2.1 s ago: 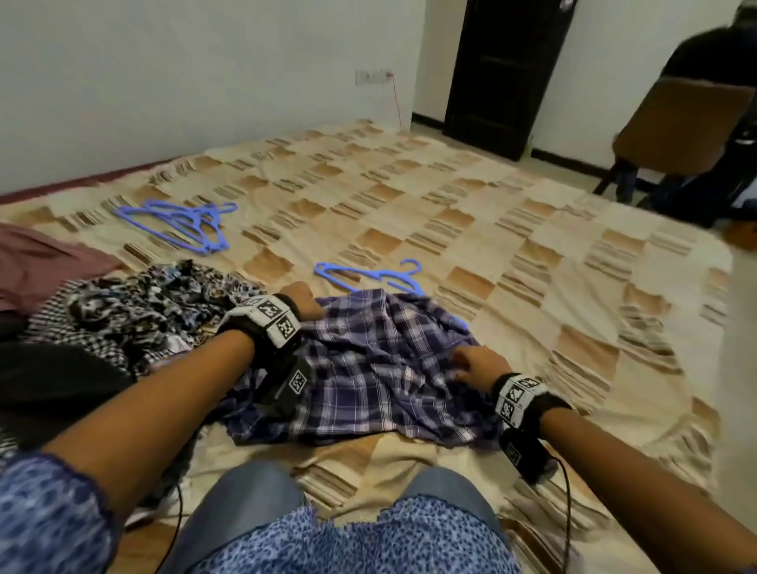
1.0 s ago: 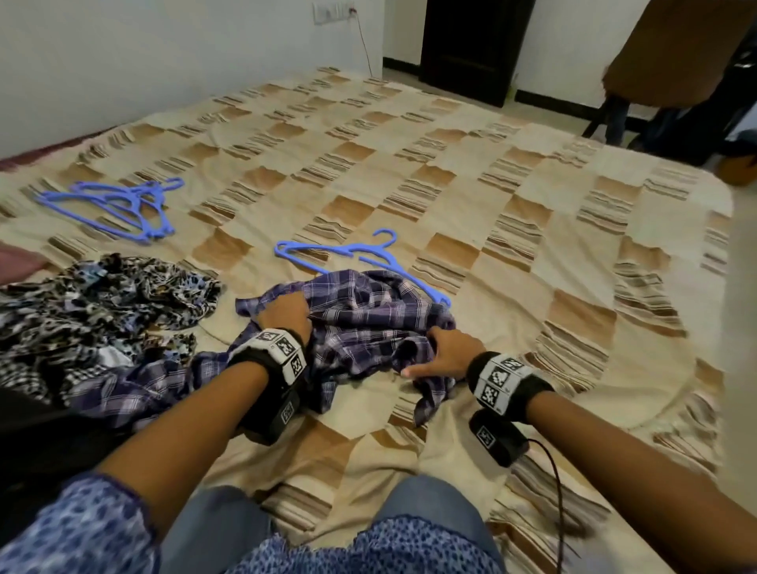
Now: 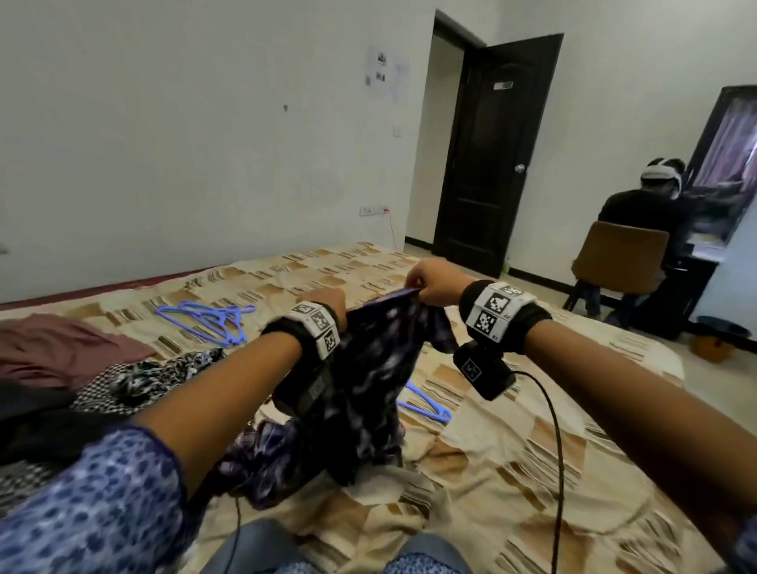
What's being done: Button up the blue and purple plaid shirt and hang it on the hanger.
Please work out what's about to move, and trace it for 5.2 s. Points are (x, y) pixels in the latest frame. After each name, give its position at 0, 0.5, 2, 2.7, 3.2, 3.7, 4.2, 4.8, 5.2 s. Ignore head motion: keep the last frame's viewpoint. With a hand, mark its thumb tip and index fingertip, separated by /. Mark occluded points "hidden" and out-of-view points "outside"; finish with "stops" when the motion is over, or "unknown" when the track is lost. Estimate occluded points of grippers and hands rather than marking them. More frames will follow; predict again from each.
blue and purple plaid shirt: (355, 391) (333, 349) (349, 249) (357, 412) (353, 480) (353, 486) (339, 439) (349, 436) (350, 449)
blue plastic hanger: (422, 404) (422, 404) (422, 404) (422, 404) (422, 404) (373, 317) (397, 257) (390, 337) (343, 336)
left hand: (343, 319)/(338, 320) (250, 229)/(241, 227) (225, 41)/(228, 41) (267, 290)/(250, 304) (285, 403)/(272, 401) (282, 402)/(271, 408) (304, 328)/(301, 330) (323, 292)/(315, 294) (299, 345)/(276, 337)
right hand: (416, 293)/(408, 292) (420, 280)/(422, 275) (541, 73)/(537, 69) (474, 325)/(471, 324) (410, 390)/(419, 393) (415, 361)/(417, 356) (463, 271)/(458, 289) (427, 330)/(434, 342) (414, 330)/(416, 346)

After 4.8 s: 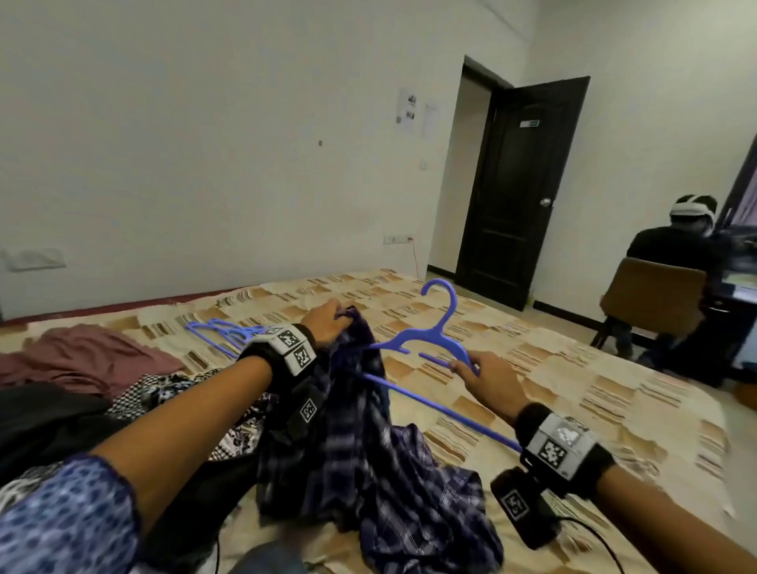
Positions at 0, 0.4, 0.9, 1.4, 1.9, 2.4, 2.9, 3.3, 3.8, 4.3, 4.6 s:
blue and purple plaid shirt: (367, 462) (368, 474) (362, 464) (339, 473) (353, 427) (372, 413) (363, 409) (366, 416) (379, 425) stops
blue plastic hanger: (420, 361) (390, 358) (342, 321) (306, 368) (332, 327) (360, 313) (365, 299) (373, 309) (371, 312) (384, 318) (389, 314)
left hand: (349, 317)/(341, 319) (324, 367)/(303, 358) (299, 352)/(300, 352) (259, 356)/(269, 358) (280, 335)/(285, 337) (285, 304)/(292, 305) (298, 294)/(300, 290) (312, 298)/(315, 298) (327, 304)/(335, 299) (357, 285)/(364, 290) (346, 316)/(348, 315)
right hand: (449, 360)/(455, 372) (436, 358)/(437, 375) (446, 366)/(451, 378) (332, 448)/(327, 421) (410, 357)/(411, 359) (477, 350)/(472, 343) (460, 386)/(466, 371) (425, 342)/(424, 327) (428, 332)/(415, 316) (416, 298)/(407, 301) (420, 297)/(412, 297)

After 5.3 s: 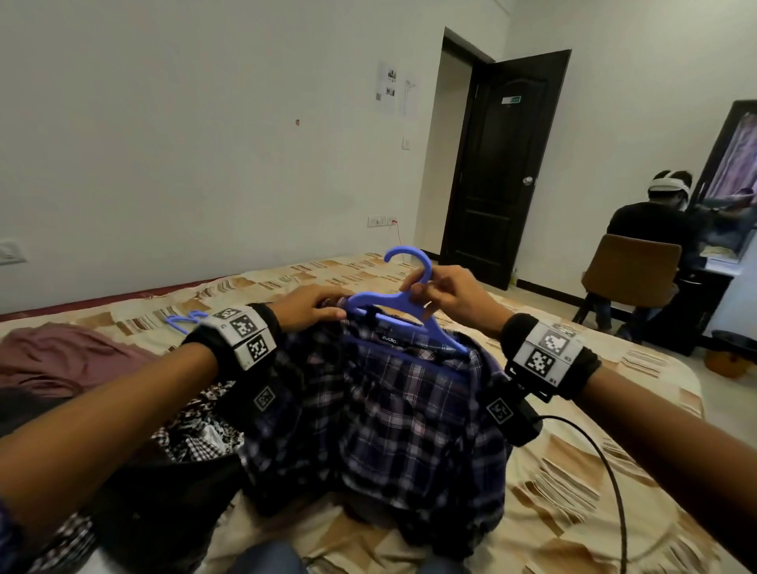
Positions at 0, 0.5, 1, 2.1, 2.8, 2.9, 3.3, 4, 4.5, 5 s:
blue and purple plaid shirt: (378, 426) (375, 419) (374, 396) (481, 276) (441, 393) (439, 402) (436, 449) (448, 470) (461, 468) (450, 474)
blue plastic hanger: (402, 317) (392, 313) (387, 278) (531, 25) (465, 267) (462, 285) (462, 358) (458, 392) stops
left hand: (347, 315)/(353, 305) (333, 304)/(339, 289) (336, 278)/(337, 269) (330, 116)/(325, 98) (365, 320)/(362, 308) (375, 366)/(369, 353) (374, 437)/(361, 420) (376, 406)/(372, 413) (453, 432)/(448, 433) (442, 462)/(439, 464)
right hand: (413, 284)/(403, 287) (446, 347)/(452, 363) (457, 323)/(449, 315) (579, 32)/(576, 17) (491, 274)/(489, 274) (485, 295)/(483, 295) (478, 364)/(481, 371) (487, 448)/(488, 453) (500, 489)/(495, 487) (486, 484)/(488, 479)

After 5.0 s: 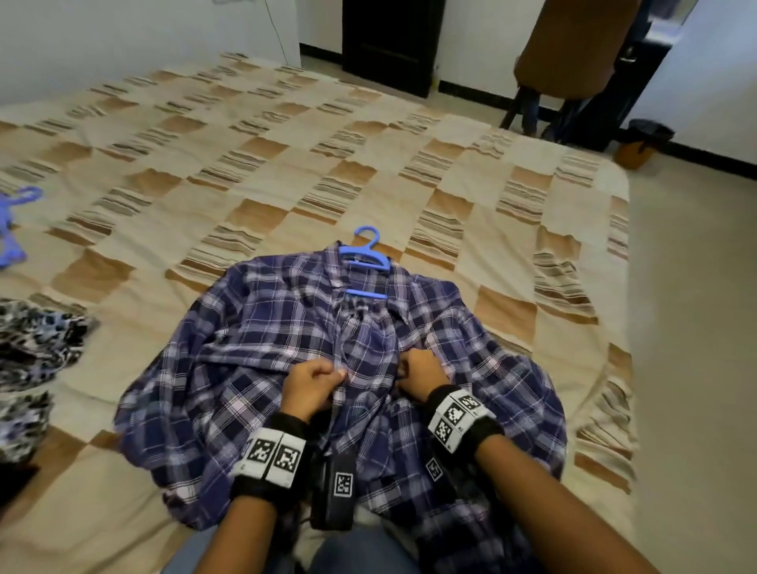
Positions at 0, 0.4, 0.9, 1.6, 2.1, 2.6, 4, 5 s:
blue and purple plaid shirt: (355, 385) (338, 390) (337, 381) (345, 379) (346, 386) stops
left hand: (342, 374)/(337, 382) (329, 365)/(318, 389) (326, 386)/(323, 385) (334, 345)/(325, 348) (341, 358)/(339, 364) (338, 383)/(337, 383) (339, 376)/(342, 371) (343, 360)/(345, 362)
right hand: (404, 378)/(405, 377) (381, 360)/(371, 359) (362, 363)/(351, 364) (376, 386)/(366, 380) (360, 382)/(358, 381) (350, 377)/(344, 378) (349, 370)/(346, 369) (350, 357)/(353, 348)

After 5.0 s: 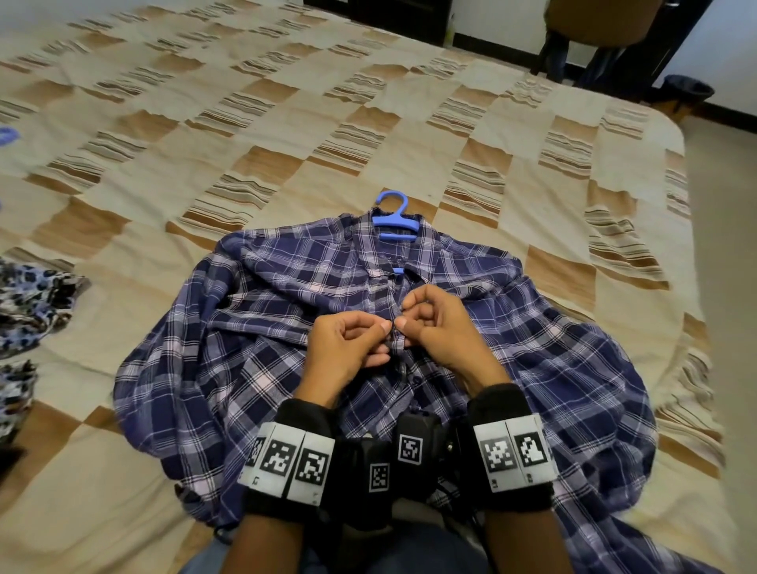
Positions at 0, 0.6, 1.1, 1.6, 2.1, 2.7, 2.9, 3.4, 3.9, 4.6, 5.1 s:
blue and purple plaid shirt: (388, 361) (388, 362) (385, 363) (399, 382) (394, 375) stops
left hand: (388, 325)/(390, 327) (407, 340)/(393, 344) (373, 314)/(370, 319) (384, 377)/(387, 367) (382, 377)/(385, 357) (381, 368)/(382, 346) (382, 367)/(379, 344) (378, 363)/(364, 334) (384, 360)/(374, 346) (370, 340)/(373, 342) (373, 360)/(370, 361)
right hand: (395, 322)/(400, 310) (404, 309)/(407, 298) (397, 372)/(407, 359) (430, 379)/(414, 361) (404, 362)/(393, 356) (393, 366)/(384, 360) (394, 360)/(391, 355) (386, 356)/(378, 348) (393, 345)/(394, 345) (390, 340)/(404, 320) (416, 347)/(417, 327)

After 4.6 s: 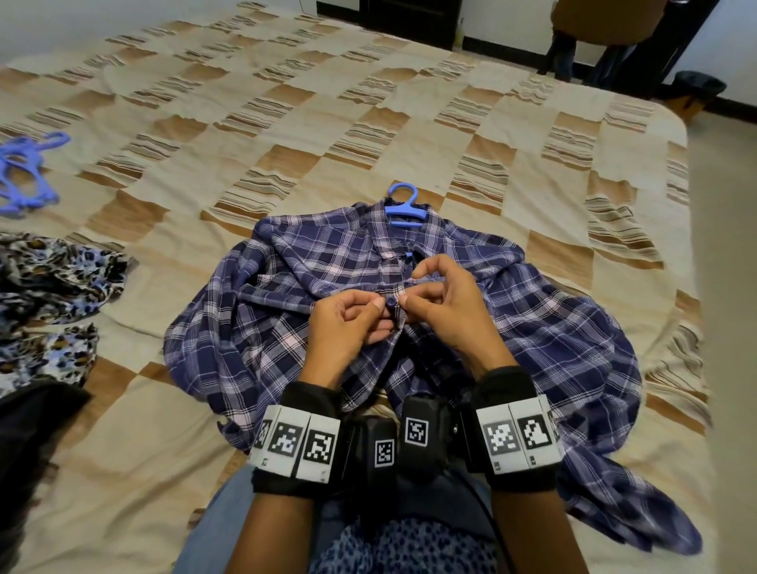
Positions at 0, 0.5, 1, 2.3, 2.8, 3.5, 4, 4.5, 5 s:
left hand: (383, 300)/(386, 300) (386, 319)/(383, 319) (382, 326)/(385, 321) (406, 394)/(399, 393) (401, 367)/(396, 371) (388, 328)/(378, 306) (354, 319)/(365, 316) (386, 349)/(379, 357) (380, 321)/(383, 318)
right hand: (400, 299)/(412, 280) (423, 308)/(424, 289) (427, 306)/(433, 299) (438, 384)/(431, 389) (421, 342)/(414, 335) (396, 334)/(395, 327) (418, 322)/(417, 324) (421, 298)/(419, 299) (391, 328)/(391, 329)

